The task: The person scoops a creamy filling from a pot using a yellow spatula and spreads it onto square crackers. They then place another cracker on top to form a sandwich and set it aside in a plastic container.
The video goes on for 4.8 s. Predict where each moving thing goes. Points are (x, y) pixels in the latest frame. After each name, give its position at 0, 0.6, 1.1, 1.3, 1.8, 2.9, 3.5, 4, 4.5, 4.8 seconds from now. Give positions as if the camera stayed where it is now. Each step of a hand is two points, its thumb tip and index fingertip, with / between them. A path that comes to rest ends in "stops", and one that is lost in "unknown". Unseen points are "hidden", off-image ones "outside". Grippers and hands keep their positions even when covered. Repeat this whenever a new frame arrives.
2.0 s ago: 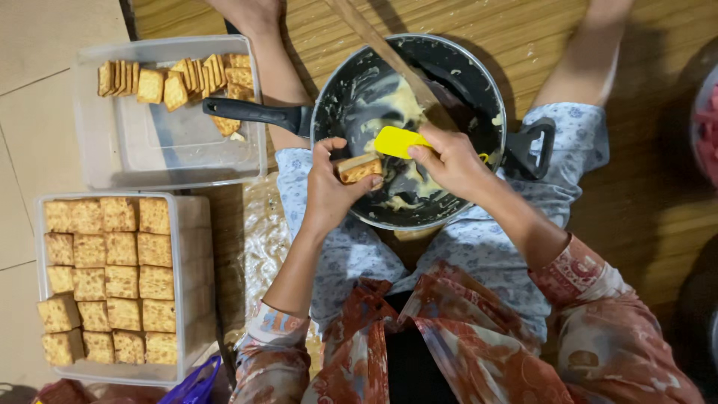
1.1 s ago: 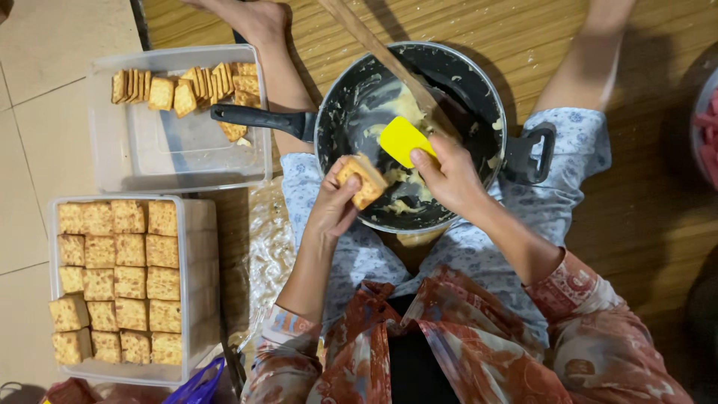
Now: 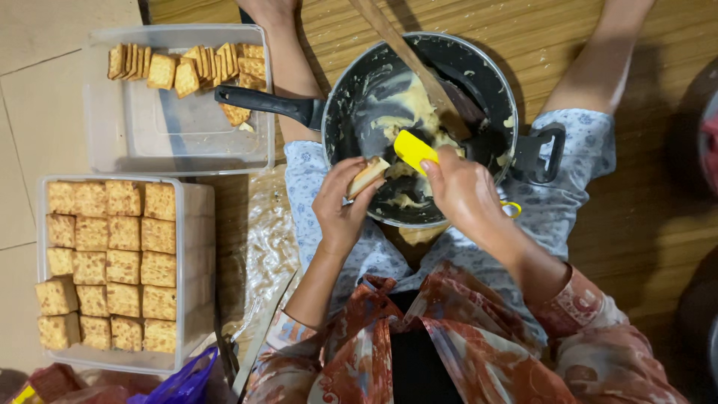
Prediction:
yellow spatula: (420, 155) (411, 166) (413, 151) (397, 160) (435, 148) (384, 177) (386, 179) (403, 169) (417, 153) (403, 169)
filled cracker sandwich: (367, 177) (369, 178) (371, 170) (367, 170) (342, 178) (348, 187) (356, 196) (358, 192) (327, 191) (335, 201)
left hand: (383, 179)/(365, 167) (382, 183)/(362, 172) (375, 177)/(364, 168) (374, 187)/(368, 172) (355, 179)/(336, 164) (359, 182)/(346, 174) (371, 192)/(359, 181) (368, 193)/(353, 185) (310, 191)/(326, 183) (358, 211)/(336, 184)
right hand: (421, 165)/(434, 165) (418, 176)/(428, 176) (411, 164)/(426, 160) (402, 176)/(417, 166) (440, 162)/(448, 164) (390, 185)/(404, 182) (389, 184)/(415, 187) (405, 174)/(418, 174) (418, 169)/(428, 176) (406, 179)/(417, 182)

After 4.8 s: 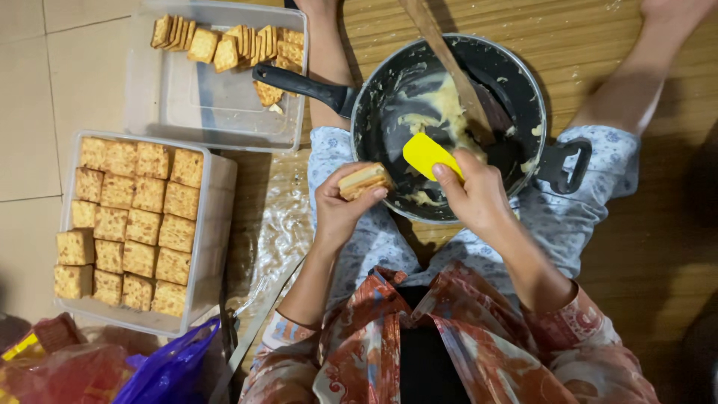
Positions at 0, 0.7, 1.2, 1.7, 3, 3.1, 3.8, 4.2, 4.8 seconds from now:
yellow spatula: (434, 158) (396, 178) (431, 140) (400, 162) (392, 166) (391, 166) (404, 178) (409, 161) (483, 116)
filled cracker sandwich: (365, 182) (365, 187) (362, 166) (367, 173) (229, 229) (184, 253) (57, 212) (78, 214) (78, 214)
left hand: (386, 194)/(367, 166) (381, 176)/(369, 166) (375, 168)/(355, 153) (386, 172)/(370, 156) (211, 231)/(222, 216) (166, 261)/(176, 241) (45, 214)/(35, 240) (72, 154)/(54, 136) (232, 66)/(224, 60)
right hand: (437, 168)/(447, 174) (399, 192)/(421, 198) (434, 147)/(444, 146) (405, 167)/(416, 168) (395, 176)/(396, 176) (394, 177)/(398, 182) (407, 187)/(410, 203) (411, 169)/(418, 177) (495, 131)/(501, 120)

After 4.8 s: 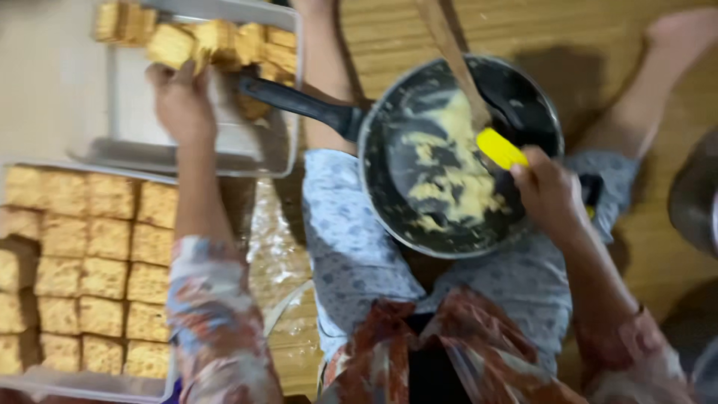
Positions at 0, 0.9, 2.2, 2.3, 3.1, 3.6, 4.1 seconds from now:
yellow spatula: (504, 151) (498, 175) (488, 183) (486, 184) (440, 210) (418, 218) (437, 171)
square cracker: (200, 56) (318, 195) (413, 271) (414, 273) (411, 276) (414, 278) (405, 191)
left hand: (205, 72)/(194, 63) (326, 204)/(287, 183) (409, 274)/(409, 260) (409, 275)/(409, 261) (407, 279)/(408, 264) (411, 282)/(409, 270) (413, 216)/(407, 182)
right hand: (518, 169)/(522, 157) (498, 171)/(495, 171) (483, 181)/(494, 177) (479, 181)/(492, 178) (443, 204)/(452, 211) (419, 215)/(422, 221) (444, 194)/(445, 189)

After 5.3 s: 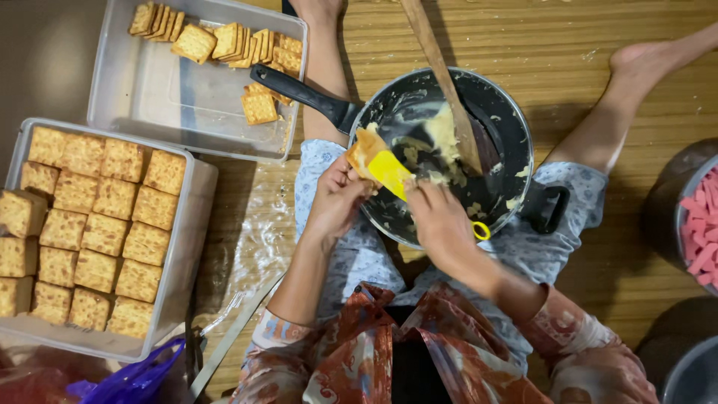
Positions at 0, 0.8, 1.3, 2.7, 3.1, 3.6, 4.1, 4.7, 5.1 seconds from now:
yellow spatula: (394, 176) (426, 178) (386, 186) (404, 156) (431, 159) (418, 161) (492, 211) stops
square cracker: (366, 156) (336, 168) (321, 171) (370, 164) (386, 177) (352, 180) (198, 208) (253, 180) (339, 172)
square cracker: (259, 108) (259, 108) (259, 108) (259, 108) (259, 108) (259, 108) (256, 96) (310, 145) (374, 176)
left hand: (370, 186)/(368, 152) (339, 194)/(331, 167) (323, 197)/(315, 170) (368, 192)/(371, 154) (377, 199)/(389, 169) (344, 203)/(348, 172) (209, 230)/(188, 202) (263, 206)/(247, 172) (338, 204)/(339, 165)
right hand: (410, 207)/(406, 193) (435, 182)/(442, 177) (395, 188)/(402, 197) (419, 185)/(423, 177) (439, 168)/(437, 170) (429, 182)/(435, 166) (246, 110)/(247, 106) (309, 136)/(309, 130) (384, 168)/(387, 159)

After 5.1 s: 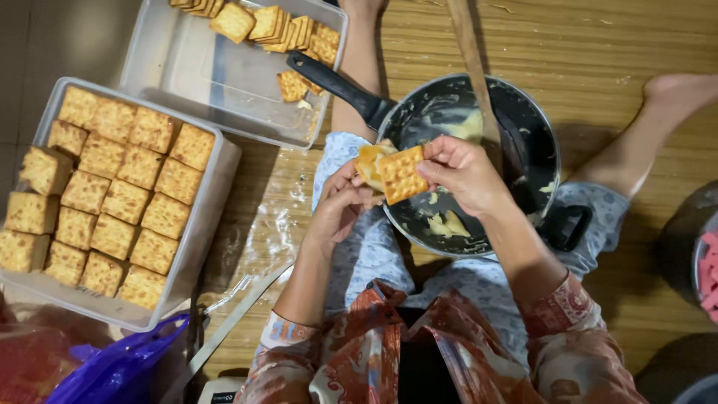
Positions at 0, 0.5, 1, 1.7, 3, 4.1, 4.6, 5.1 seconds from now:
yellow spatula: (525, 218) (525, 218) (525, 218) hidden (462, 173) (463, 170) (435, 177) (463, 163)
square cracker: (374, 165) (390, 167) (394, 169) (395, 170) (378, 166) (404, 172) (406, 186) (409, 179)
square cracker: (403, 174) (399, 181) (398, 185) (400, 182) (378, 161) (399, 167) (402, 181) (405, 174)
left hand: (368, 197)/(373, 158) (405, 194)/(390, 161) (407, 199)/(394, 170) (406, 188)/(396, 172) (389, 164)/(372, 155) (420, 176)/(405, 156) (422, 184)/(415, 161) (419, 185)/(407, 165)
right hand: (419, 166)/(422, 157) (411, 200)/(425, 147) (412, 199)/(415, 168) (413, 198)/(416, 175) (478, 191)/(480, 177) (467, 182)/(473, 186) (444, 189)/(459, 188) (463, 177)/(472, 181)

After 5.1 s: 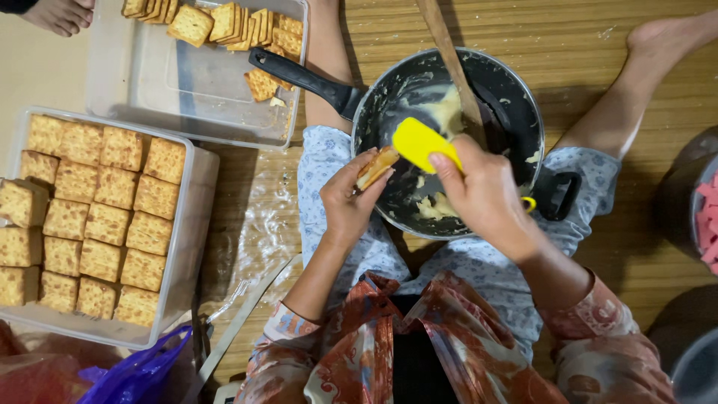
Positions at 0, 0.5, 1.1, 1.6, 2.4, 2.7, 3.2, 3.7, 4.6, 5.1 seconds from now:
yellow spatula: (427, 147) (401, 165) (394, 169) (402, 163) (389, 183) (387, 180) (399, 165) (413, 155) (342, 214) (461, 127)
square cracker: (378, 169) (375, 177) (373, 166) (365, 178) (381, 173) (381, 172) (367, 177) (378, 173) (317, 239) (400, 153)
square cracker: (374, 165) (371, 172) (368, 163) (361, 175) (377, 167) (376, 166) (363, 173) (373, 168) (311, 235) (397, 147)
left hand: (390, 174)/(374, 156) (394, 174)/(378, 154) (383, 171)/(367, 152) (389, 178)/(371, 157) (388, 182)/(380, 161) (388, 181)/(378, 159) (386, 172)/(376, 153) (393, 174)/(378, 157) (327, 236)/(309, 223) (423, 163)/(403, 144)
right hand: (430, 161)/(442, 164) (412, 177)/(434, 179) (407, 183)/(425, 184) (414, 176)/(429, 174) (419, 165)/(424, 172) (412, 167)/(418, 172) (405, 181)/(422, 181) (426, 169)/(441, 168) (353, 223)/(365, 214) (469, 158)/(482, 139)

